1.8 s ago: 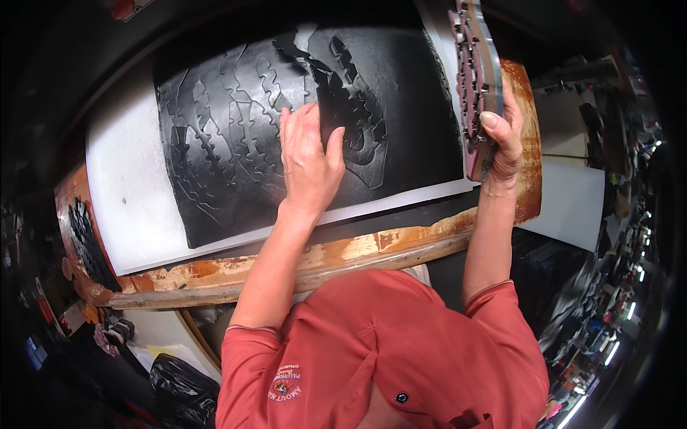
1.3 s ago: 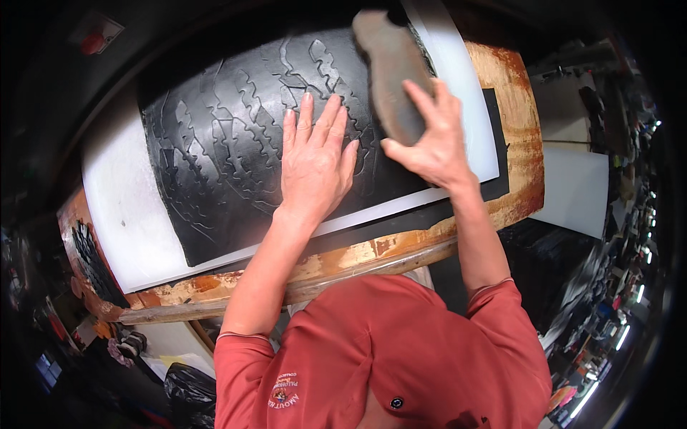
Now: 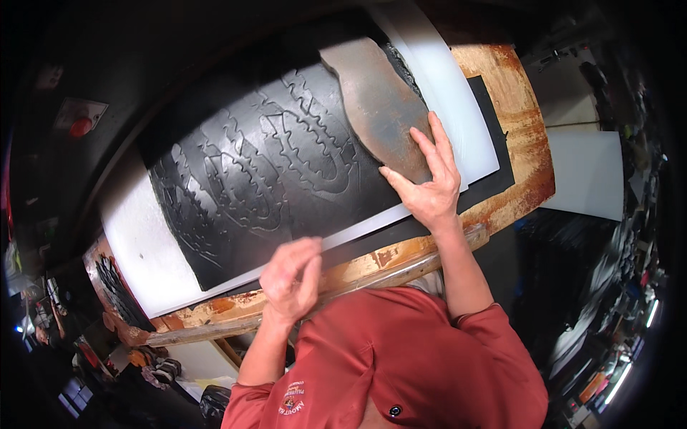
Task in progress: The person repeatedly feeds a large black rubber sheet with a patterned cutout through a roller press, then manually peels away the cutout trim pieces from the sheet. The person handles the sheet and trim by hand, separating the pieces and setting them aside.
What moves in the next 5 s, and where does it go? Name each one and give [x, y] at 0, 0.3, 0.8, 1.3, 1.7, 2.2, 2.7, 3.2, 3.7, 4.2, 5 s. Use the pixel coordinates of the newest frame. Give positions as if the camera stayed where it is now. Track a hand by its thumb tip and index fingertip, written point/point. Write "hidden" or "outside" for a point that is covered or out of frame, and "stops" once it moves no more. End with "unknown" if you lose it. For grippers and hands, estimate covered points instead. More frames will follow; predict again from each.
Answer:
sole-shaped metal cutting die: [378, 109] [385, 109] hidden hidden hidden hidden [386, 123] [391, 111] [445, 118] [469, 103] [506, 131]
worn wooden sliding tray: [349, 273] [348, 263] [347, 234] [351, 224] [350, 220] [358, 226] [349, 262] [365, 270] stops
large black rubber sheet: [284, 159] [287, 166] [286, 183] [292, 179] [299, 174] [308, 168] [288, 175] [285, 159] stops
white plastic cutting board: [145, 241] [150, 252] [161, 282] [162, 283] [163, 283] [165, 284] [152, 253] [150, 239] stops
left hand: [316, 254]/[317, 245] [337, 280]/[336, 281] [327, 266]/[321, 273] [328, 259]/[318, 264] [328, 256]/[316, 260] [344, 259]/[332, 265] [338, 280]/[330, 285] [368, 199]/[357, 165] [365, 199]/[350, 168] [383, 155]/[386, 171] [392, 158]/[387, 176]
right hand: [388, 170]/[413, 131] [387, 164]/[412, 127] [449, 141]/[464, 134] [451, 203]/[456, 208] [448, 195]/[455, 201] [464, 194]/[468, 201] [412, 166]/[434, 132] [395, 145]/[401, 88] [449, 118]/[432, 86] [473, 120]/[465, 77] [418, 189]/[414, 153]

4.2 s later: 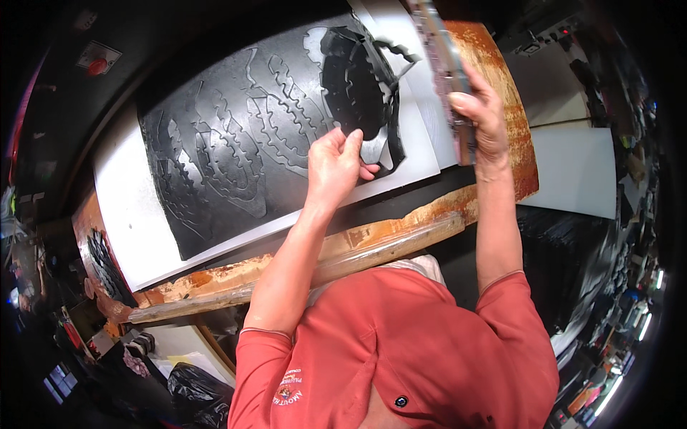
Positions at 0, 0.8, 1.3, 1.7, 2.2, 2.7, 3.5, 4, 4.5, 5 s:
sole-shaped metal cutting die: [449, 77] [496, 116] stops
bunch of black rubber trim pieces: [363, 80] [358, 85] [359, 72] [396, 87] [359, 95] [382, 62] [398, 87] [418, 60] [190, 162] [179, 172]
U-shaped notched rubber scrap: hidden hidden hidden [347, 96] [343, 97] [359, 105] stops
left hand: [361, 131]/[365, 148] [369, 133]/[364, 151] [374, 130]/[370, 123] [350, 132]/[361, 141] [360, 133]/[365, 134] [356, 133]/[368, 124] [395, 174]/[374, 143] [209, 213]/[191, 207] [181, 217]/[180, 206] [180, 212]/[186, 200]
right hand: [453, 94]/[449, 56] [395, 166]/[391, 128] [392, 124]/[386, 119] [430, 85]/[420, 83] [367, 126]/[367, 109] [425, 63]/[423, 78] [409, 150]/[411, 148] [418, 87]/[417, 87] [206, 189]/[200, 184] [194, 199]/[201, 191]

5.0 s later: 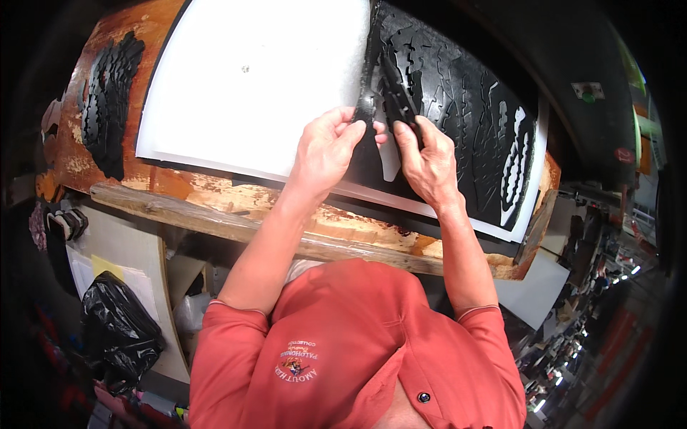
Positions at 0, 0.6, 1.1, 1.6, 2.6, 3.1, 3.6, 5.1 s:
bunch of black rubber trim pieces: [397, 91] [410, 89] [447, 89] [425, 101] [452, 115] [458, 118] [452, 111] [470, 108]
U-shaped notched rubber scrap: hidden hidden [399, 116] [380, 114] stops
left hand: [362, 123]/[370, 116] [404, 145]/[389, 110] [389, 129]/[389, 116] [368, 116]/[373, 111] [431, 146]/[430, 152] [421, 153]/[423, 144] [421, 148]/[413, 138] [445, 144]/[441, 138]
right hand: [394, 130]/[395, 126] [413, 124]/[402, 130] [445, 111]/[450, 123] [436, 113]/[431, 124] [439, 167]/[448, 160] [458, 157]/[454, 162] [437, 165]/[449, 167] [441, 161]/[455, 154]

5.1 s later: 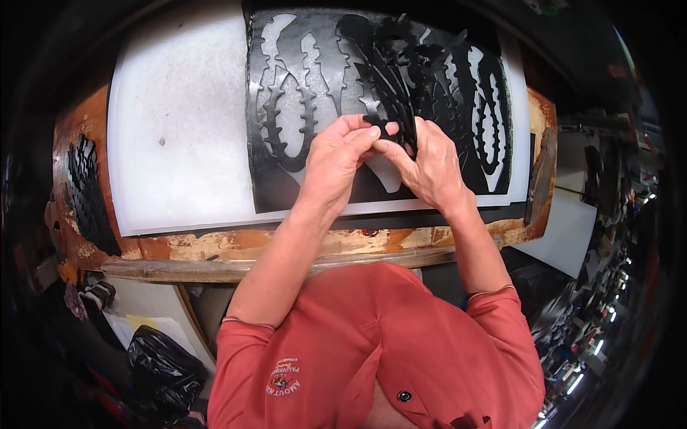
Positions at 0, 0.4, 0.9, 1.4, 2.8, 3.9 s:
bunch of black rubber trim pieces: [395, 75] [429, 84] [535, 135] [421, 88] [463, 91] [615, 137]
U-shaped notched rubber scrap: [376, 107] [351, 108] [358, 114] stops
left hand: [376, 129]/[374, 122] [343, 132]/[342, 124] [344, 152]/[325, 110] [423, 144]/[410, 128] [445, 123]/[452, 140] [428, 126]/[432, 123]
right hand: [383, 147]/[399, 133] [451, 105]/[438, 119] [539, 121]/[537, 136] [433, 149]/[441, 142] [450, 131]/[462, 136] [617, 133]/[606, 126]

